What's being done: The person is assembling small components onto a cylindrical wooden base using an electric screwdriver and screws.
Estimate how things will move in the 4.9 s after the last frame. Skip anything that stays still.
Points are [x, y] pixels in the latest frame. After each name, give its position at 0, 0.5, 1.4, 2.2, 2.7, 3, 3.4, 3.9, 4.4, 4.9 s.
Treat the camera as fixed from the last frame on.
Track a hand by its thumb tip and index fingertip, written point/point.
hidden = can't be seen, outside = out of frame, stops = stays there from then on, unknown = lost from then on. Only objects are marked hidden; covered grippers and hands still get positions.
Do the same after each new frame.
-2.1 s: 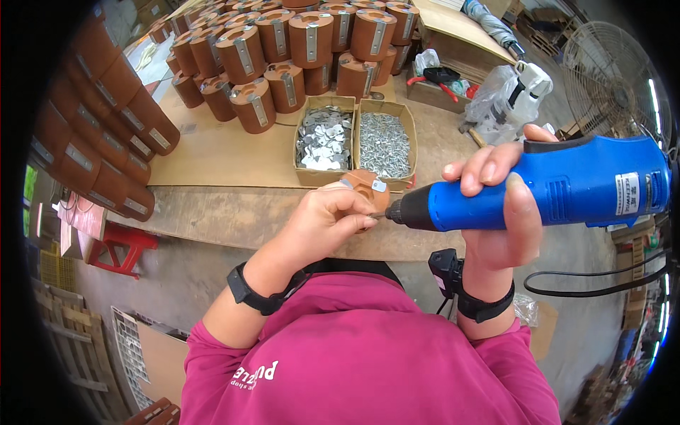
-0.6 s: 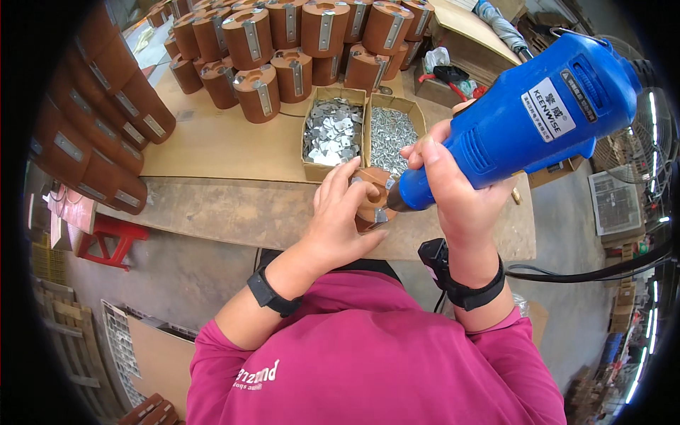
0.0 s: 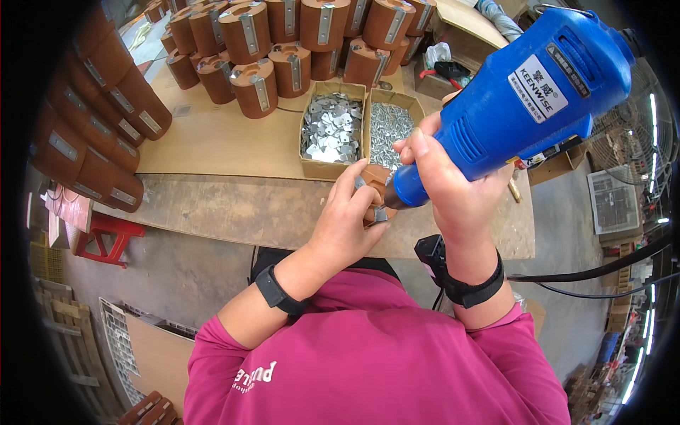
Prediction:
blue electric screwdriver: [510, 106] [512, 112] [544, 161] [466, 214] [467, 214] [468, 209] [465, 213] [465, 215] [471, 217] [477, 205]
brown wooden cylinder with metal strips: [374, 194] [375, 192] [374, 193] [369, 197] [376, 201] [371, 194] [369, 201] outside outside outside
left hand: [382, 225]/[374, 203] [381, 220]/[374, 201] [382, 222]/[372, 201] [374, 229]/[347, 174] [383, 234]/[391, 178] [376, 232]/[375, 172] [369, 236]/[372, 204] outside outside outside
right hand: [416, 138]/[438, 101] [412, 146]/[438, 99] [524, 147]/[535, 125] [472, 196]/[469, 200] [469, 198]/[466, 201] [469, 194]/[465, 199] [469, 198]/[465, 203] [469, 199]/[464, 204] [468, 206]/[466, 212] [473, 197]/[467, 203]

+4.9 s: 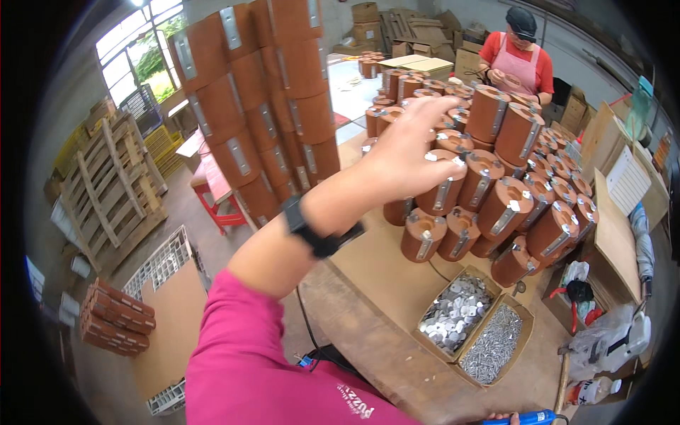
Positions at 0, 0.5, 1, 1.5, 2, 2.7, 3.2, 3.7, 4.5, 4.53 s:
brown wooden cylinder with metal strips: [199, 53] [199, 53] [196, 40] [432, 376] [428, 380] [436, 386] [441, 393] stops
left hand: [457, 167]/[454, 103] [206, 33]/[175, 21] [212, 30]/[174, 4] [418, 398]/[439, 354] [404, 401]/[432, 361] [414, 402]/[430, 367] [443, 339]/[451, 316] [442, 322]/[446, 314] [447, 351]/[450, 349] [442, 363]/[446, 361]

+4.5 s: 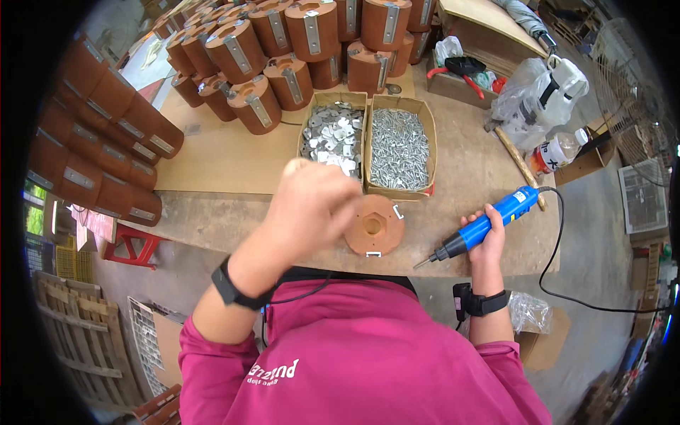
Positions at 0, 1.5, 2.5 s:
blue electric screwdriver: [486, 224] [486, 224] [531, 211]
left hand: [346, 195]/[348, 190] [367, 262]/[368, 241] [388, 169]/[384, 164]
right hand: [489, 206]/[485, 209] [489, 203]/[486, 207] [544, 185]/[534, 187]

